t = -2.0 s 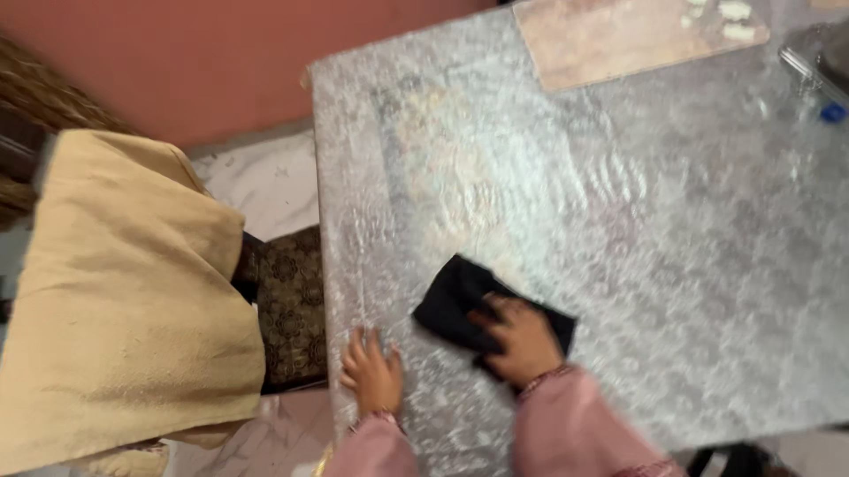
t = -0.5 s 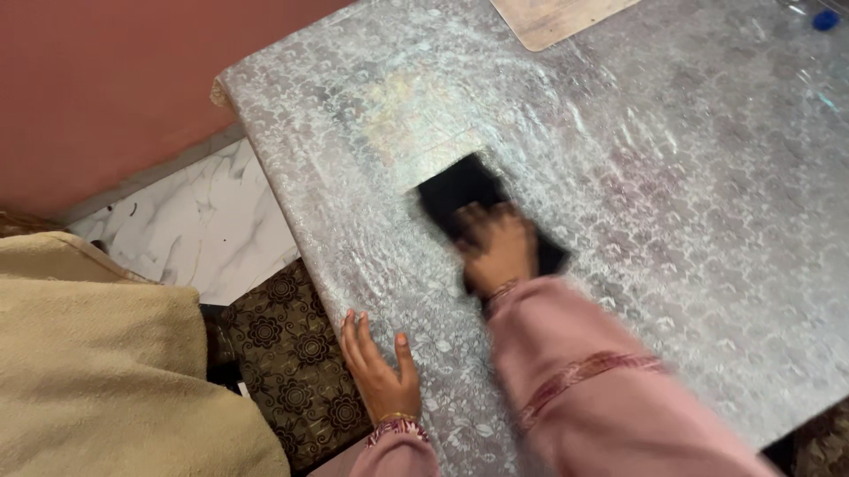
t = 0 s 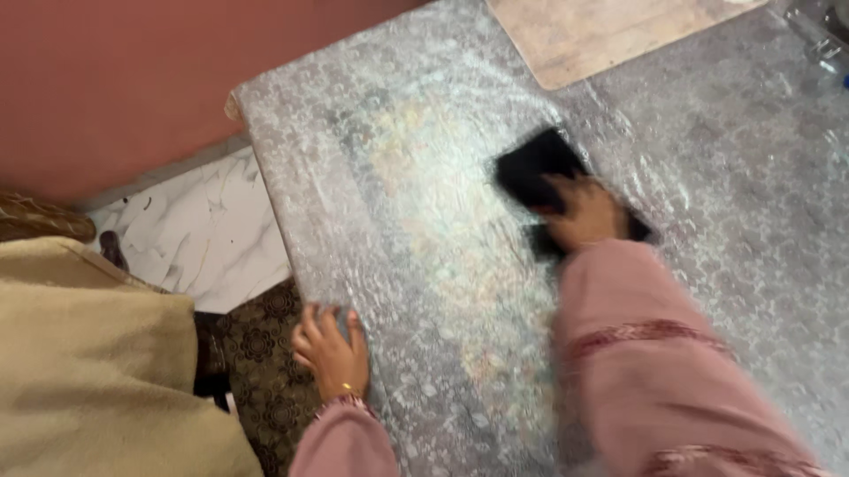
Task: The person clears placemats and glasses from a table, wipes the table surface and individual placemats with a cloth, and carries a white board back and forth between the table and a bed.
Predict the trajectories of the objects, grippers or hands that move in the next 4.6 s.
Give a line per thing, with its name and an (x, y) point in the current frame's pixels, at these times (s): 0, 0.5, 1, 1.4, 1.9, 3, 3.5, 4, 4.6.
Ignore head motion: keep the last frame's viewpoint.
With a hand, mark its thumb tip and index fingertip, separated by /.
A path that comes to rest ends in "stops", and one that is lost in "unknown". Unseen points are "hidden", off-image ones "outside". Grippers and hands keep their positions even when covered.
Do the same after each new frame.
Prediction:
black cloth: (564, 192) (506, 122) (419, 53) (324, 166) (704, 209) (692, 413) (654, 436) outside (746, 199)
left hand: (353, 316)/(342, 314) (340, 261)/(313, 251) (341, 265)/(312, 256) (336, 259)/(307, 247) (334, 268)/(303, 248) (447, 472)/(420, 419) (469, 426)/(462, 393) (593, 350)/(575, 318) (541, 317)/(527, 293)
right hand: (541, 210)/(551, 175) (496, 150)/(489, 125) (403, 74)/(413, 42) (317, 203)/(298, 163) (652, 221)/(692, 190) (648, 432)/(681, 398) (628, 464)/(640, 419) (823, 318)/outside (706, 216)/(730, 178)

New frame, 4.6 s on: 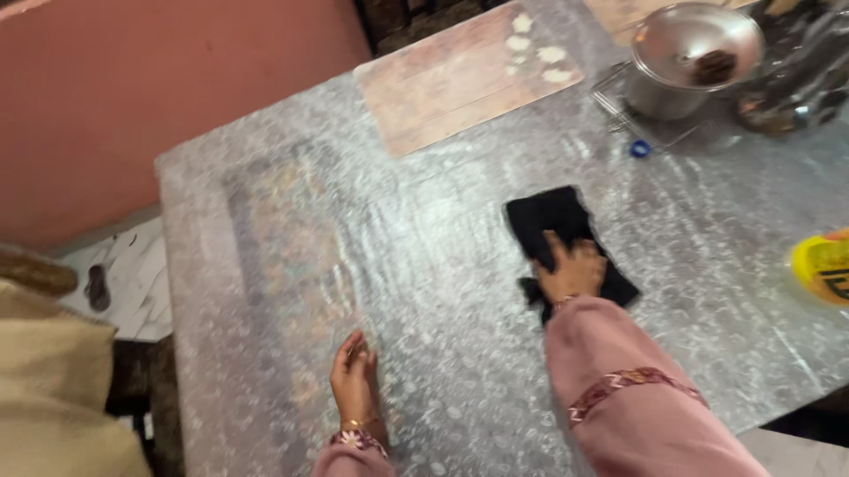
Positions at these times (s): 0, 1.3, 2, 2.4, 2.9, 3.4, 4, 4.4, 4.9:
black cloth: (564, 246) (500, 321) (397, 400) (496, 326) (380, 411) (450, 395) (673, 311) (578, 271) (620, 233)
left hand: (365, 349)/(358, 328) (237, 453)/(233, 431) (309, 372)/(309, 357) (301, 378)/(298, 365) (377, 407)/(376, 380) (443, 408)/(441, 366) (396, 321)/(386, 303) (528, 278)/(519, 257) (534, 290)/(510, 248)
right hand: (534, 261)/(551, 228) (507, 330)/(501, 306) (405, 421)/(386, 393) (467, 344)/(477, 315) (395, 459)/(381, 427) (449, 441)/(447, 410) (632, 313)/(682, 287) (575, 300)/(570, 255) (594, 259)/(619, 219)

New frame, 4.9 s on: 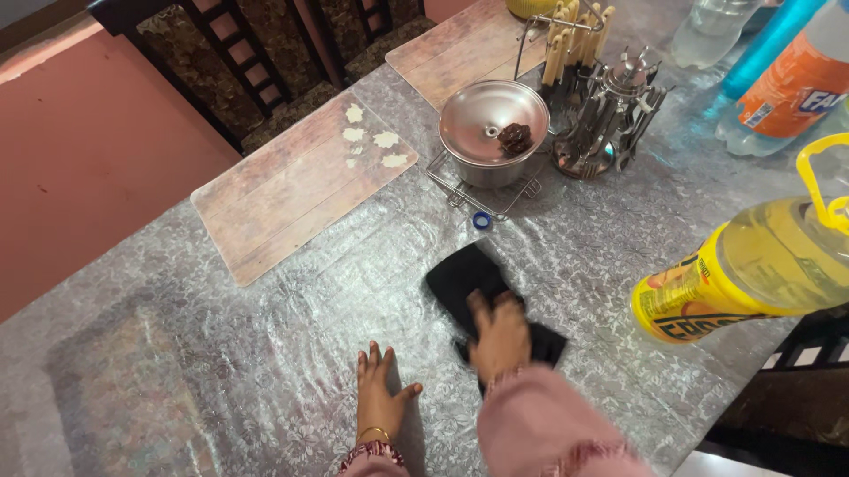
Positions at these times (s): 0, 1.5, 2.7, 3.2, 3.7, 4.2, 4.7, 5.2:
black cloth: (488, 307) (629, 407) (395, 468) (277, 457) outside outside outside outside
left hand: (419, 390)/(389, 348) (370, 445)/(345, 427) outside outside outside outside outside outside
right hand: (471, 340)/(483, 293) (601, 431)/(624, 385) outside/(390, 458) outside/(260, 445) outside outside outside outside

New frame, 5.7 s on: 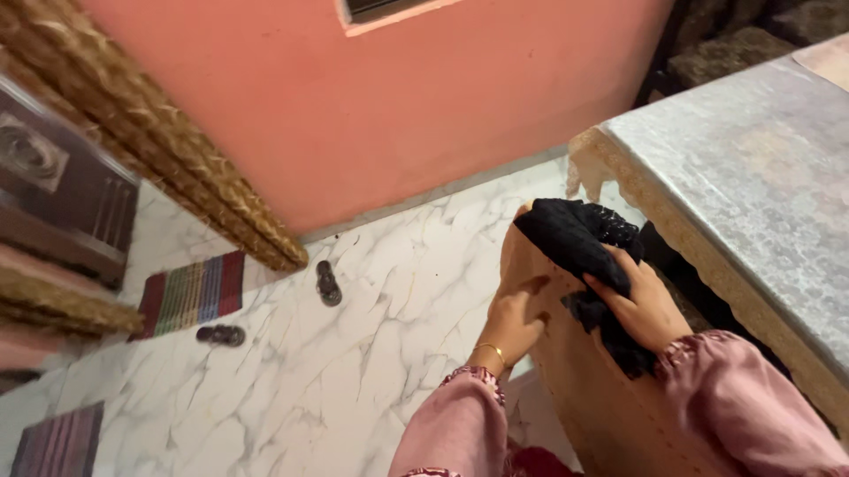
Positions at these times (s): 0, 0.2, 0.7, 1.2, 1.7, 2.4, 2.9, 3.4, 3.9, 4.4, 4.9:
black cloth: (590, 265) (594, 273) (683, 199) (720, 209) (702, 169) (825, 277) (728, 117) (767, 140) (802, 164) (840, 158) outside
wood-print placemat with white back: (828, 61) (828, 61) (828, 61) (828, 61) (828, 61) (828, 61) (828, 61) (828, 61) outside outside outside
left hand: (544, 317)/(542, 281) (501, 272)/(504, 245) (518, 181)/(521, 159) (556, 127)/(565, 118) (606, 132)/(618, 125) (643, 132)/(653, 129) (662, 117)/(669, 120) (722, 61)/(722, 66) (818, 75)/(837, 74) outside outside
right hand: (591, 277)/(599, 245) (603, 292)/(607, 261) (654, 220)/(664, 221) (730, 228)/(748, 256) (653, 189)/(692, 192) (806, 286)/outside (684, 150)/(722, 140) (739, 162)/(772, 167) (758, 182)/(799, 186) (791, 174)/(834, 180) outside

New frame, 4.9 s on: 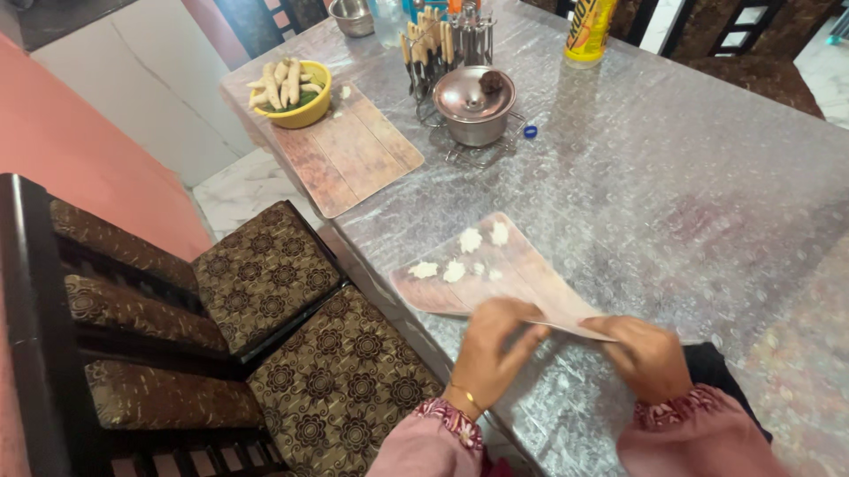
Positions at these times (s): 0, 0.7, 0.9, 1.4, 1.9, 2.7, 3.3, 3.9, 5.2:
black cloth: (714, 378) (741, 459) outside outside outside (724, 413) (617, 378) (627, 369) outside
wood-print placemat with white back: (494, 281) (541, 358) (543, 355) (593, 371) (646, 352) (678, 340) stops
left hand: (540, 332)/(534, 316) (403, 347)/(401, 354) (410, 366)/(412, 363) (437, 355)/(435, 347) (495, 347)/(493, 339) (553, 375)/(507, 316) (540, 381)/(485, 314) (533, 366)/(480, 324) (531, 337)/(471, 282)
right hand: (589, 343)/(585, 323) (637, 323)/(657, 305) (673, 310)/(695, 291) outside/(790, 455) outside (700, 399)/(711, 368) (579, 392)/(571, 341) (591, 362)/(595, 325) outside/(683, 448)

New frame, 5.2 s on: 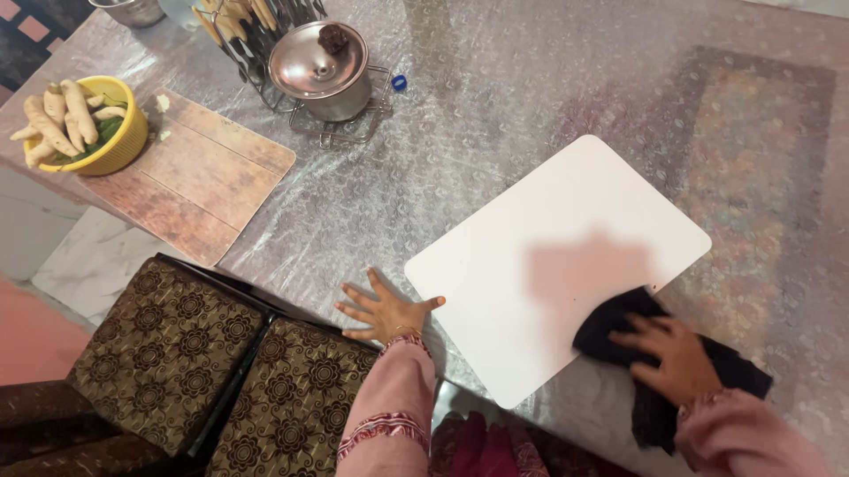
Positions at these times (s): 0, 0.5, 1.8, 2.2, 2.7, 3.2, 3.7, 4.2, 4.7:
black cloth: (663, 360) (542, 337) (631, 180) (527, 232) (448, 263) (524, 212) (538, 231) (659, 180) (555, 317)
left hand: (444, 302)/(365, 270) (479, 353)/(451, 310) (490, 349)/(438, 297) (488, 355)/(422, 306) (486, 350)/(405, 321) (494, 350)/(439, 290) (485, 349)/(433, 296) (487, 345)/(436, 289) (491, 347)/(434, 286)
right hand: (630, 379)/(603, 342) (516, 334)/(518, 296) (608, 181)/(614, 154) (506, 238)/(486, 232) (436, 290)/(413, 276) (504, 221)/(498, 195) (513, 229)/(501, 212) (631, 177)/(646, 148) (526, 343)/(509, 307)

